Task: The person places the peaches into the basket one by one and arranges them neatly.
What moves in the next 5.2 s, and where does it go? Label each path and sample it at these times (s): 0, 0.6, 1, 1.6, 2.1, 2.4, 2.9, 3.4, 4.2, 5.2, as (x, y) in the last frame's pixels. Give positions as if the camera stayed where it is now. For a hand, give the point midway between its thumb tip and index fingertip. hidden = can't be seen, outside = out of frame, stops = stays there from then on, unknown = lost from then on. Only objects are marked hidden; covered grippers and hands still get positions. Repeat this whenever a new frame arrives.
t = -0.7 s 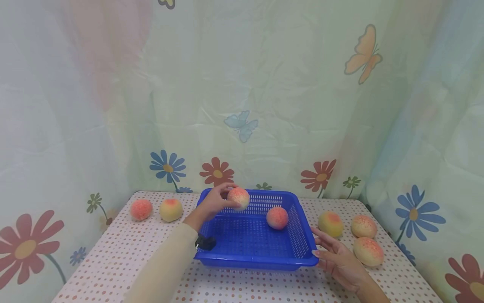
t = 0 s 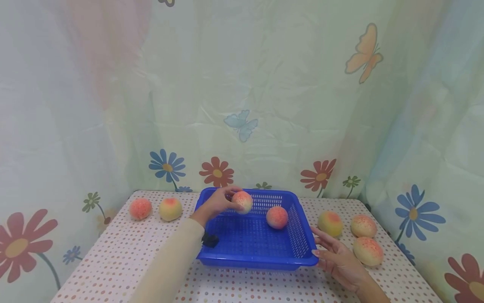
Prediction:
pale cream peach with red top: (242, 202) (247, 211) (246, 214) stops
left hand: (254, 199) (258, 207) (258, 210) (258, 212) (257, 211) (257, 212) (257, 211) (257, 212) (256, 210) (253, 205)

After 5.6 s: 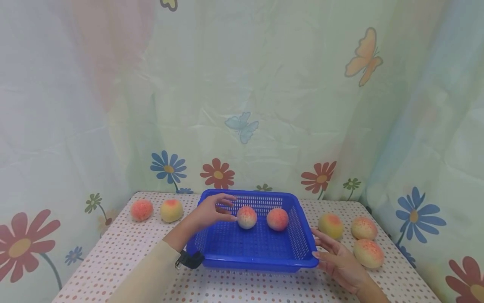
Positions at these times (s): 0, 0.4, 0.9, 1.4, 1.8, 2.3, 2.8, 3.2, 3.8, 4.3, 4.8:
left hand: (247, 208) (237, 213) (223, 214) (198, 210) (185, 210) (176, 210) (175, 208) (173, 208) (176, 207) (179, 206) (180, 206)

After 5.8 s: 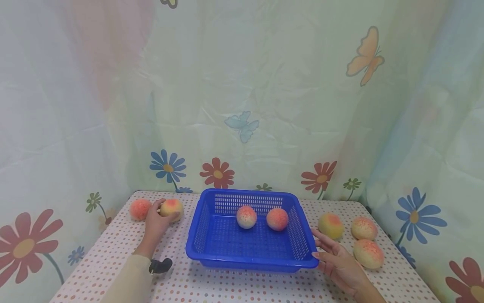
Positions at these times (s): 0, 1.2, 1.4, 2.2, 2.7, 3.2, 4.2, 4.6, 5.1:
yellow peach with red tip: (172, 210) (177, 209) (177, 208) (179, 203) (184, 200) (192, 198) (206, 195) (212, 197) (215, 200)
left hand: (180, 206) (186, 205) (187, 204) (188, 199) (193, 196) (201, 193) (216, 191) (223, 192) (227, 196)

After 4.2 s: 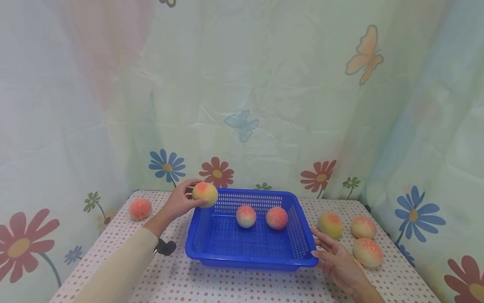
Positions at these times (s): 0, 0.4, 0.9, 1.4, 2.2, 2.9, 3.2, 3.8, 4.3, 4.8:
yellow peach with red tip: (205, 194) (212, 196) (215, 199) (216, 202) (220, 206) (221, 210) (220, 212) (220, 217) stops
left hand: (216, 190) (222, 192) (226, 195) (229, 198) (233, 204) (234, 208) (233, 209) (231, 208) (225, 203) (215, 203)

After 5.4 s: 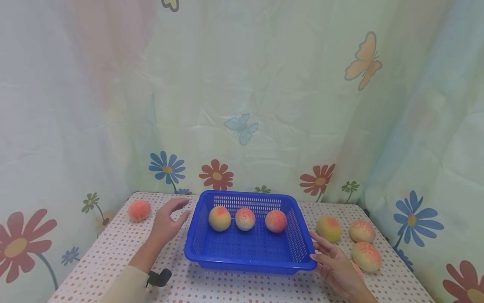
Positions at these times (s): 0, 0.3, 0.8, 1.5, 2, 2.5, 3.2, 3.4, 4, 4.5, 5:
left hand: (200, 206) (192, 207) (171, 207) (151, 208) (145, 206) (145, 205) (147, 206) stops

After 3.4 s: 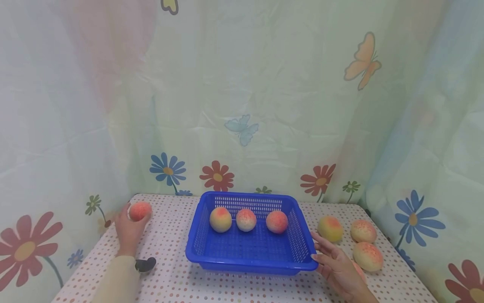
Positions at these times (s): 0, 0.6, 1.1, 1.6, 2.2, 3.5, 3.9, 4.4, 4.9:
pink-red peach: (140, 211) (140, 211) (141, 211) (141, 212) (144, 215) (152, 221) (155, 222) (160, 224) (167, 225)
left hand: (149, 208) (151, 208) (151, 208) (151, 209) (154, 211) (162, 217) (164, 219) (169, 220) (178, 219)

